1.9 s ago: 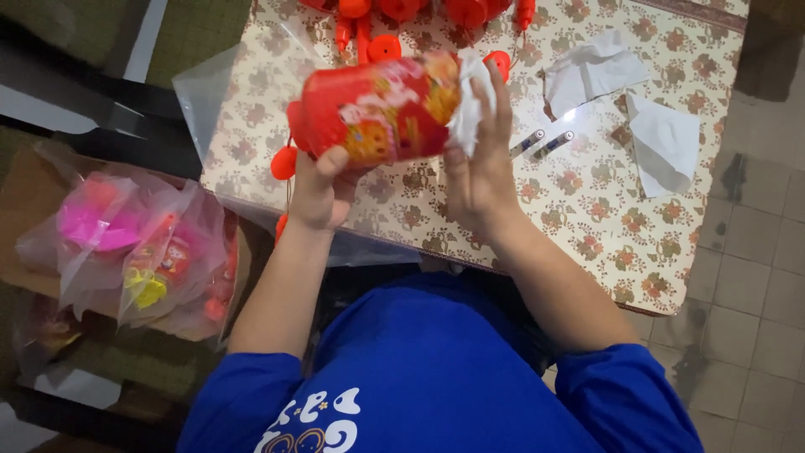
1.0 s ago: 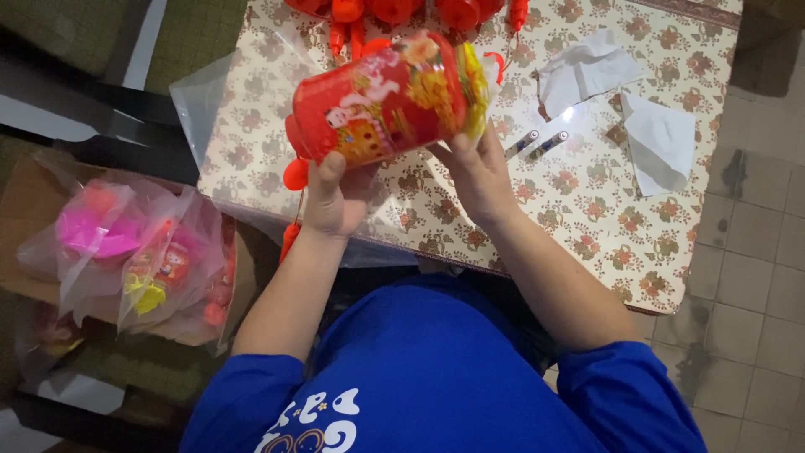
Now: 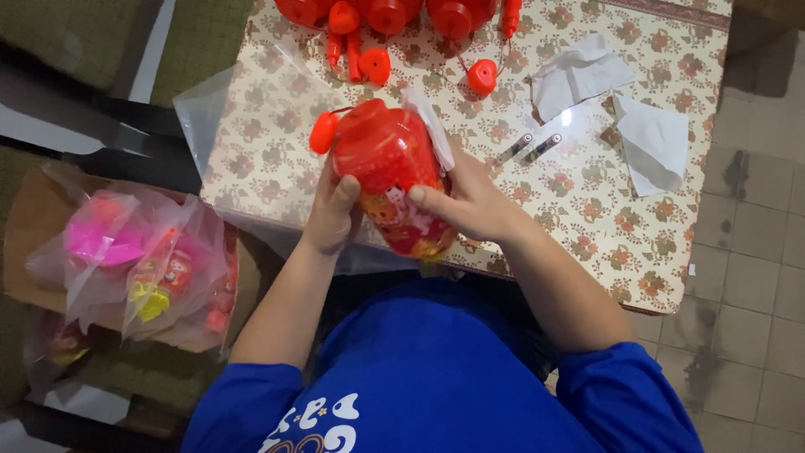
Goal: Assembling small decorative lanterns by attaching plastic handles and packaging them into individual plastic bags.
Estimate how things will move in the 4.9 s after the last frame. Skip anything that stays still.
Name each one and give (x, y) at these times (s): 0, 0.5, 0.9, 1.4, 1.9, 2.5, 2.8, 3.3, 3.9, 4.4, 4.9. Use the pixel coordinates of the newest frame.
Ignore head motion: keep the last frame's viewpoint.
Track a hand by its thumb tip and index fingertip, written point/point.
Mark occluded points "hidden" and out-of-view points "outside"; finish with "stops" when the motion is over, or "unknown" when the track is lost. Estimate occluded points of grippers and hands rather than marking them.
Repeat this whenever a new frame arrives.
red printed cylindrical lantern with handle: (392, 180) (404, 158) (416, 188) (410, 175) (401, 156) stops
white wiping tissue: (430, 126) (456, 112) (438, 105) (447, 111) (454, 117) stops
left hand: (361, 171)/(359, 114) (429, 223)/(346, 127) (413, 256)/(386, 149) (416, 233)/(385, 137) (409, 210)/(371, 117) (384, 183)/(383, 121) stops
right hand: (394, 201)/(398, 121) (399, 161)/(416, 103) (458, 133)/(424, 126) (466, 118)/(433, 118) (446, 136)/(452, 90) (447, 136)/(454, 93) (449, 134)/(452, 91) (448, 138)/(457, 100) stops

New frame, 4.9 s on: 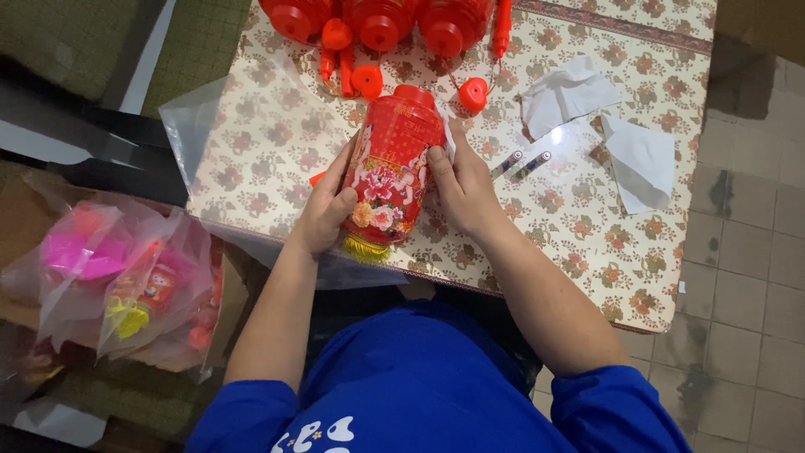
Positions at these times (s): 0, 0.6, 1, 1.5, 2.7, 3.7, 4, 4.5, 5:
red printed cylindrical lantern with handle: (394, 166) (393, 169) (415, 180) (430, 160) (381, 152) (403, 126) (423, 127) (453, 112) (463, 103)
white wiping tissue: (448, 131) (454, 141) (470, 132) (496, 132) (406, 194) stops
clear plastic bag: (243, 170) (243, 170) (243, 170) (243, 170) (243, 170) (243, 170) (243, 170) (245, 168) (283, 177)
left hand: (368, 195)/(370, 132) (373, 199)/(370, 137) (391, 221)/(388, 146) (446, 239)/(380, 149) (337, 191)/(364, 136) (408, 203)/(349, 111) (409, 214)/(370, 123) (351, 181)/(319, 141) (317, 224)/(352, 203)
right hand: (437, 149)/(445, 114) (432, 151)/(449, 120) (483, 130)/(405, 140) (476, 143)/(433, 116) (424, 152)/(475, 83) (474, 120)/(441, 80) (428, 158)/(447, 86) (466, 126)/(484, 76) (474, 118)/(495, 74)

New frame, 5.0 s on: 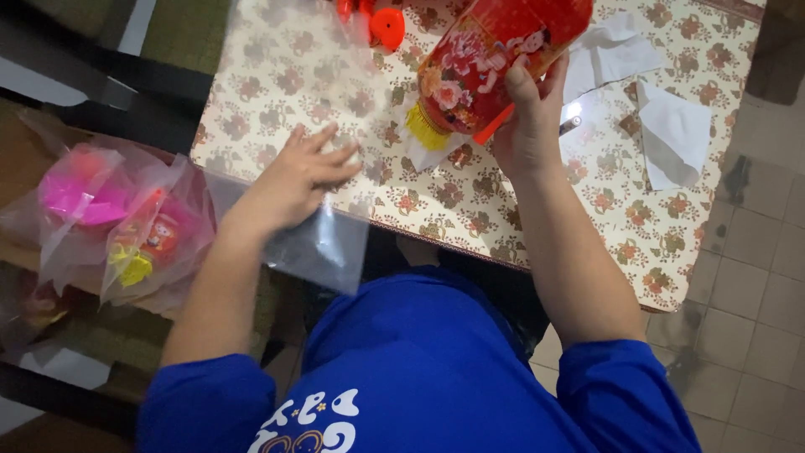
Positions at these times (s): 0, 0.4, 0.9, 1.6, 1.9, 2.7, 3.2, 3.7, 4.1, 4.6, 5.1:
red printed cylindrical lantern with handle: (498, 58) (499, 59) (505, 60) (531, 52) (546, 58) (528, 62) (503, 61) (463, 59) (458, 73) (453, 71) (443, 64)
clear plastic bag: (296, 132) (293, 152) (301, 140) (259, 70) (315, 69) (307, 85) (326, 100) (317, 118) (306, 130) (303, 134) (298, 140)
left hand: (330, 185)/(367, 164) (332, 161)/(327, 111) (329, 92)/(324, 126) (321, 13)/(303, 52) (351, 98)/(365, 104) (401, 111)/(402, 122) (437, 113)/(433, 117) (400, 97)/(404, 104) (407, 126)/(410, 134) (430, 138)/(418, 139) (398, 96)/(395, 99)
right hand: (512, 74)/(536, 26) (513, 75)/(538, 27) (514, 79)/(543, 28) (548, 73)/(564, 19) (567, 72)/(581, 17) (534, 83)/(542, 36) (484, 98)/(520, 47) (511, 84)/(514, 65) (554, 77)/(531, 71) (533, 76)/(531, 60) (465, 98)/(444, 116)

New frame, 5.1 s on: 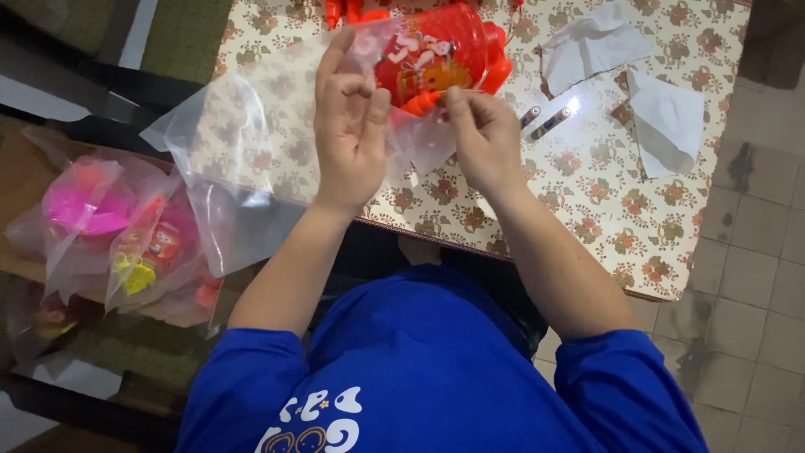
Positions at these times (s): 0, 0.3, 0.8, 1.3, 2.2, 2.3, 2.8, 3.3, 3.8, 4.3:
red printed cylindrical lantern with handle: (425, 58) (412, 69) (379, 81) (355, 99) (322, 99) (322, 98) (306, 116) (300, 118) (301, 110) (313, 116)
clear plastic bag: (283, 138) (270, 142) (248, 123) (271, 112) (361, 127) (364, 126) (339, 155) (320, 168) (321, 161) (333, 162)
left hand: (381, 91)/(379, 95) (355, 91)/(353, 89) (280, 86)/(281, 81) (404, 144)/(393, 145) (421, 209)/(412, 167) (392, 171)/(405, 160) (280, 194)/(301, 183) (269, 181)/(271, 175) (247, 193)/(262, 190) (314, 194)/(331, 188)
right hand: (449, 91)/(431, 110) (513, 66)/(523, 72) (423, 135)/(451, 38) (408, 163)/(416, 75) (431, 128)/(417, 101) (428, 126)/(419, 108) (518, 131)/(489, 76) (358, 188)/(362, 172) (397, 157)/(412, 151) (400, 178)/(411, 172)

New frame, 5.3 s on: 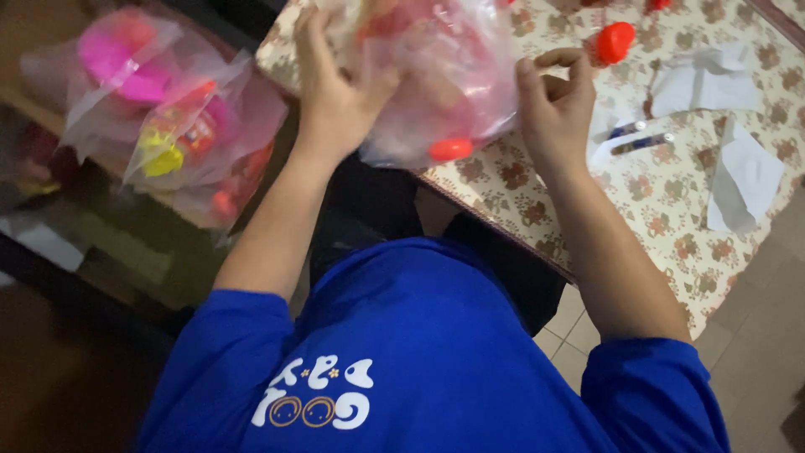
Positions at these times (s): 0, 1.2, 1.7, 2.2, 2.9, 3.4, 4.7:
red printed cylindrical lantern with handle: (428, 57) hidden (291, 224) (307, 195) hidden hidden hidden
clear plastic bag: (434, 76) hidden (299, 228) (312, 214) hidden hidden hidden
bagged round lantern with pink top: (38, 161) (38, 161) (38, 161) (38, 161) (38, 161) (38, 161) (244, 382)
left hand: (399, 68)/(334, 8) (300, 232)/(255, 222) (302, 254)/(257, 229) unknown

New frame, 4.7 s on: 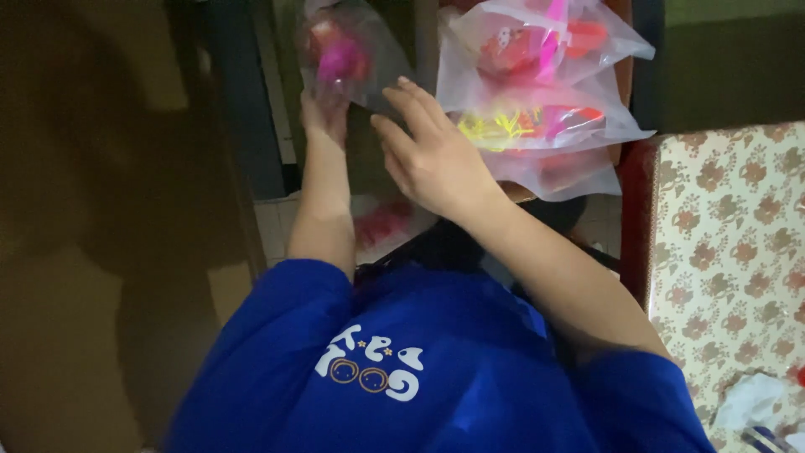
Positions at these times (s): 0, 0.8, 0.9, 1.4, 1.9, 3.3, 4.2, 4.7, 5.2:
bagged round lantern with pink top: (342, 53) (350, 54) (428, 38) outside outside outside outside outside outside
left hand: (315, 85)/(320, 72) (276, 90)/(289, 48) (310, 50)/(396, 3) outside outside outside outside outside outside
right hand: (389, 139)/(381, 120) (431, 157)/(517, 12) (552, 149)/(526, 37) outside outside outside outside outside outside

